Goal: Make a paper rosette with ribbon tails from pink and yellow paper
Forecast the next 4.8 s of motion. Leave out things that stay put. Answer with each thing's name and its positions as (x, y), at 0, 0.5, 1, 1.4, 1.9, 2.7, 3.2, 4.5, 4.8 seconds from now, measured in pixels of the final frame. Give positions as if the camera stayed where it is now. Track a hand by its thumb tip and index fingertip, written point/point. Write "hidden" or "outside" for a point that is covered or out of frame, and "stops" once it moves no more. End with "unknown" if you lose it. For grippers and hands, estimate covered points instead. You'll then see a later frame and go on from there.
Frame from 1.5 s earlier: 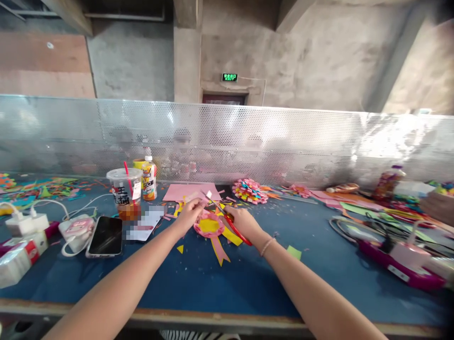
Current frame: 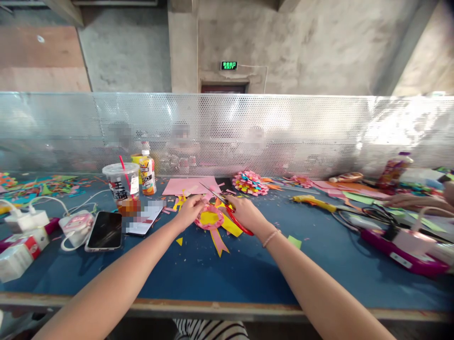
red and yellow scissors: (228, 208) (234, 202) (224, 210) (221, 210) (221, 209) (219, 212) (219, 211) (224, 210) (224, 211)
narrow pink paper strip: (206, 198) (203, 195) (195, 195) (190, 193) (190, 194) (189, 194) (189, 193) (194, 188) (194, 188)
left hand: (207, 199)/(206, 206) (205, 199)/(206, 199) (203, 197)/(199, 198) (196, 190)/(194, 193) (199, 191)/(199, 193) (202, 193)/(203, 195) (200, 194)/(202, 196) (196, 190)/(194, 195) (197, 192)/(195, 195)
right hand: (219, 207)/(223, 202) (229, 201)/(230, 197) (217, 209)/(221, 205) (214, 213)/(218, 205) (215, 211)/(218, 201) (212, 214)/(213, 208) (211, 213)/(214, 211) (217, 214)/(222, 218) (217, 214)/(222, 220)

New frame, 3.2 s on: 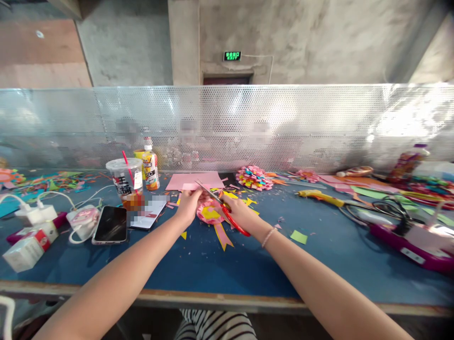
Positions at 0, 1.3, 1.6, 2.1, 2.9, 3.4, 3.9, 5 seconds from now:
red and yellow scissors: (223, 206) (229, 205) (229, 205) (229, 206) (230, 207) (231, 209) (230, 209) (245, 207)
narrow pink paper strip: (193, 188) (198, 183) (198, 183) (199, 183) (199, 183) (199, 185) (200, 185) (203, 197)
left hand: (205, 189)/(206, 191) (200, 185)/(198, 189) (201, 186)/(199, 190) (201, 187)/(200, 191) (195, 184)/(195, 190) (198, 183)/(197, 187) (197, 183)/(197, 188) (200, 199)/(202, 200)
right hand: (216, 208)/(218, 206) (222, 208)/(226, 213) (222, 209)/(227, 214) (221, 209)/(229, 215) (221, 210)/(227, 214) (224, 212)/(225, 214) (224, 214)/(225, 212) (211, 214)/(209, 215)

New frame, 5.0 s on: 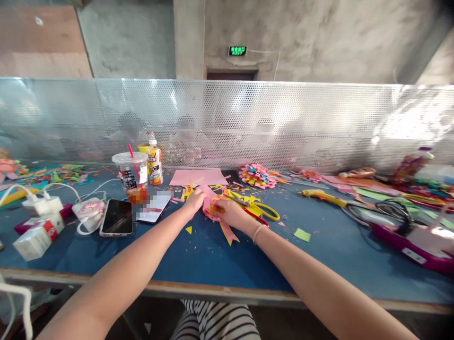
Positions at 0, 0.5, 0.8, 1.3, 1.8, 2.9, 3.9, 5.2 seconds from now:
narrow pink paper strip: (208, 194) (209, 195) (208, 195) (207, 191) (209, 192) (217, 195) (218, 203) (221, 208)
pink and yellow paper rosette: (214, 210) (214, 209) (214, 209) (231, 210) stops
yellow glue gun: (321, 195) (321, 195) (321, 195) (321, 195) (321, 195) hidden (270, 174) (247, 192)
left hand: (205, 195)/(207, 196) (205, 195)/(208, 195) (205, 195)/(207, 195) (208, 189)/(206, 191) (213, 195)/(210, 192) (217, 196)/(214, 195) (220, 202)/(219, 204) (220, 206)/(220, 209)
right hand: (216, 210)/(214, 211) (219, 210)/(215, 211) (218, 207)/(215, 212) (246, 189)/(242, 189) (270, 194)/(264, 189) unknown

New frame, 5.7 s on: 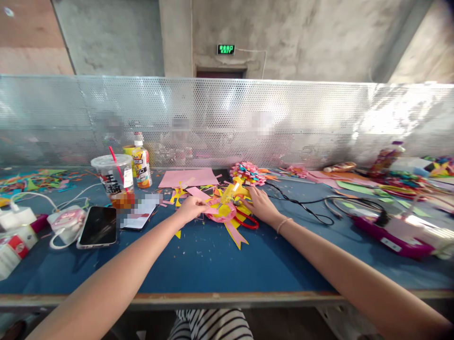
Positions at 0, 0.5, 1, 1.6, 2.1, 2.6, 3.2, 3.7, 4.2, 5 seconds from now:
narrow pink paper strip: (210, 210) (210, 209) (209, 204) (205, 202) (206, 201) (211, 199) (218, 195) (227, 197) (239, 188) (221, 215)
pink and yellow paper rosette: (221, 212) (221, 212) (221, 212) (221, 212) (221, 212) (221, 212) (221, 212) (219, 213) (200, 196) (205, 192)
yellow glue gun: (236, 192) (237, 190) (288, 174) (329, 161) (306, 190) (312, 198) stops
left hand: (209, 207)/(208, 211) (209, 207)/(209, 208) (205, 203)/(207, 199) stops
right hand: (241, 199)/(242, 189) (240, 199)/(244, 188) (285, 182)/(299, 178) (316, 172)/(340, 168) (306, 193)/(320, 191) (229, 197)/(231, 204) (221, 200)/(221, 203) (229, 200)/(230, 201) (238, 189)/(246, 194) (218, 212)/(224, 212)

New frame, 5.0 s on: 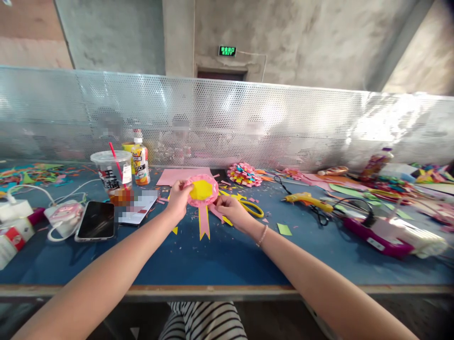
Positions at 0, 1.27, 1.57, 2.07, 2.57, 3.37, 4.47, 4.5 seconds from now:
narrow pink paper strip: (217, 212) (217, 211) (217, 214) (216, 216) (215, 217) (214, 219) (222, 220) (223, 220)
pink and yellow paper rosette: (202, 190) (201, 188) (202, 189) (205, 190) (205, 191) (203, 195) (207, 198) (207, 198)
left hand: (193, 185)/(188, 184) (191, 184)/(186, 185) (192, 185)/(187, 185) (195, 185)/(191, 184) (194, 186)/(191, 185) (194, 190)/(190, 189) (199, 195)/(195, 189) (199, 195)/(195, 190)
right hand: (214, 209)/(220, 209) (214, 204)/(214, 196) (212, 203)/(213, 195) (212, 205)/(211, 198) (211, 206)/(210, 198) (210, 206)/(207, 198) (212, 206)/(211, 200) (212, 206)/(211, 200)

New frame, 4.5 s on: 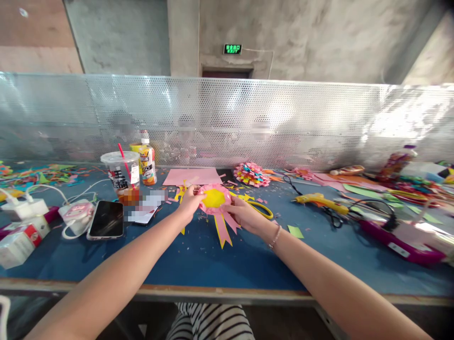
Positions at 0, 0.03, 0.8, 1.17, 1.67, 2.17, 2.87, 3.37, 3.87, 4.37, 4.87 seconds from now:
red and yellow scissors: (249, 202) (249, 202) (249, 202) (249, 202) (247, 206) (246, 203) (245, 198) (252, 185) (248, 188) (250, 188) (248, 193)
narrow pink paper strip: (231, 222) (231, 222) (239, 212) (236, 233) stops
pink and yellow paper rosette: (214, 198) (214, 198) (222, 186) (207, 222) (207, 222) (208, 223) (208, 224) (204, 221) (195, 223) stops
yellow paper sheet with round cutout: (234, 221) (234, 221) (234, 221) (234, 221) (234, 221) (231, 204) (228, 203) (228, 189) (224, 175) (201, 160) hidden
wide pink paper offcut: hidden hidden (204, 192) (204, 192) (204, 192) (204, 192) (204, 182) (221, 181) (224, 189) (223, 201) (223, 201)
left hand: (206, 195)/(202, 190) (206, 195)/(202, 190) (192, 183)/(192, 185) (203, 202)/(202, 198) (209, 204)/(209, 204) (212, 213)/(216, 210) (216, 214)/(221, 210) (213, 206)/(217, 195) (202, 191)/(206, 185) (189, 181)/(186, 181) unknown
right hand: (220, 207)/(219, 201) (220, 207)/(219, 201) (229, 198)/(228, 189) (228, 205)/(228, 208) (247, 212)/(251, 212) unknown

